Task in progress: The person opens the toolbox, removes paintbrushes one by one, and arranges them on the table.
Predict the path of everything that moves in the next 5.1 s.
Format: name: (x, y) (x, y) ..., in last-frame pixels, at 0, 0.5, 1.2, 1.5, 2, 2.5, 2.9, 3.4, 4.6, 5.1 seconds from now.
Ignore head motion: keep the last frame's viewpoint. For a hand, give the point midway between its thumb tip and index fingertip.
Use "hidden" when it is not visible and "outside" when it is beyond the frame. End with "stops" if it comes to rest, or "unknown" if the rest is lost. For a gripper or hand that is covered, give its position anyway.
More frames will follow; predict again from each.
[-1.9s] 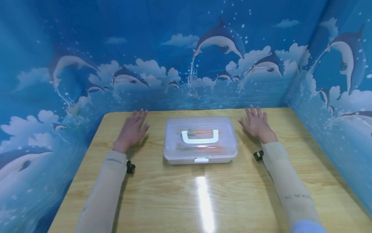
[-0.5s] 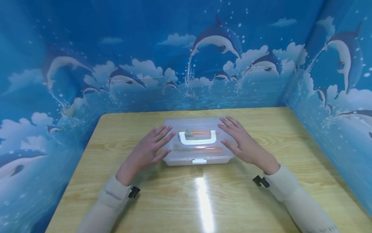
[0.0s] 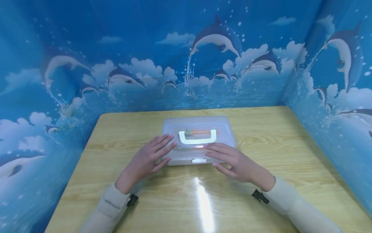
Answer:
right hand: (209, 159) (203, 178) (201, 173) (203, 170) (203, 165) (202, 163) stops

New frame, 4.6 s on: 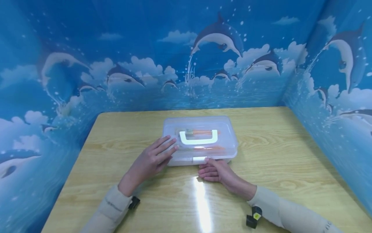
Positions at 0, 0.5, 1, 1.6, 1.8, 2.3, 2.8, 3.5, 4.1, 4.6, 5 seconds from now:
right hand: (202, 163) (202, 163) (202, 162) (203, 164) (203, 164) (203, 169) (203, 172) (204, 173) (207, 172) (211, 171) (217, 163)

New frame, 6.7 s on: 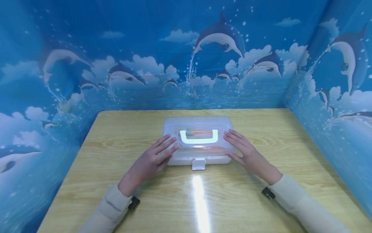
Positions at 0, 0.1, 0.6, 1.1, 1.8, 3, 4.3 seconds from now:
left hand: (174, 153) (173, 153) (173, 152) (173, 152) (173, 150) (169, 158) (159, 170)
right hand: (225, 146) (225, 146) (225, 145) (223, 149) (224, 147) (226, 141) (227, 132)

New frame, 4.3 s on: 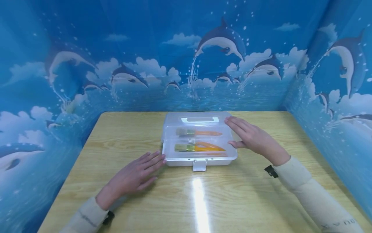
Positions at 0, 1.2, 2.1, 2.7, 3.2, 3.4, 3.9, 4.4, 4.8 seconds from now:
right hand: (228, 133) (227, 125) (226, 118) (227, 115) (226, 111) (226, 111) (226, 106) (228, 101) (228, 97)

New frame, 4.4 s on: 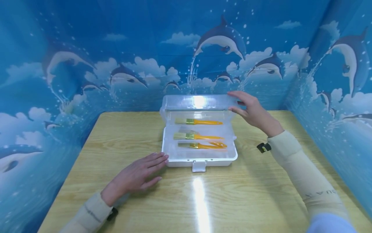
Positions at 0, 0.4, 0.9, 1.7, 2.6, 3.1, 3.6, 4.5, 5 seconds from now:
right hand: (228, 101) (228, 97) (228, 97) (231, 95) (229, 91) (227, 89) (227, 89) (224, 89) (224, 92)

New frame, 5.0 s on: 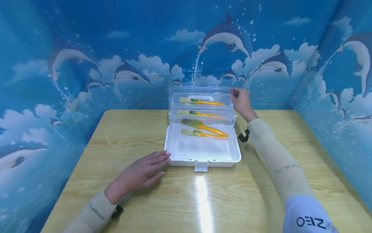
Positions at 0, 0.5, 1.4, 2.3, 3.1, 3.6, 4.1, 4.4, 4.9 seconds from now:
right hand: (229, 90) (227, 94) (224, 101) (225, 104) (229, 103) (234, 103) (223, 115) (216, 122) (212, 125)

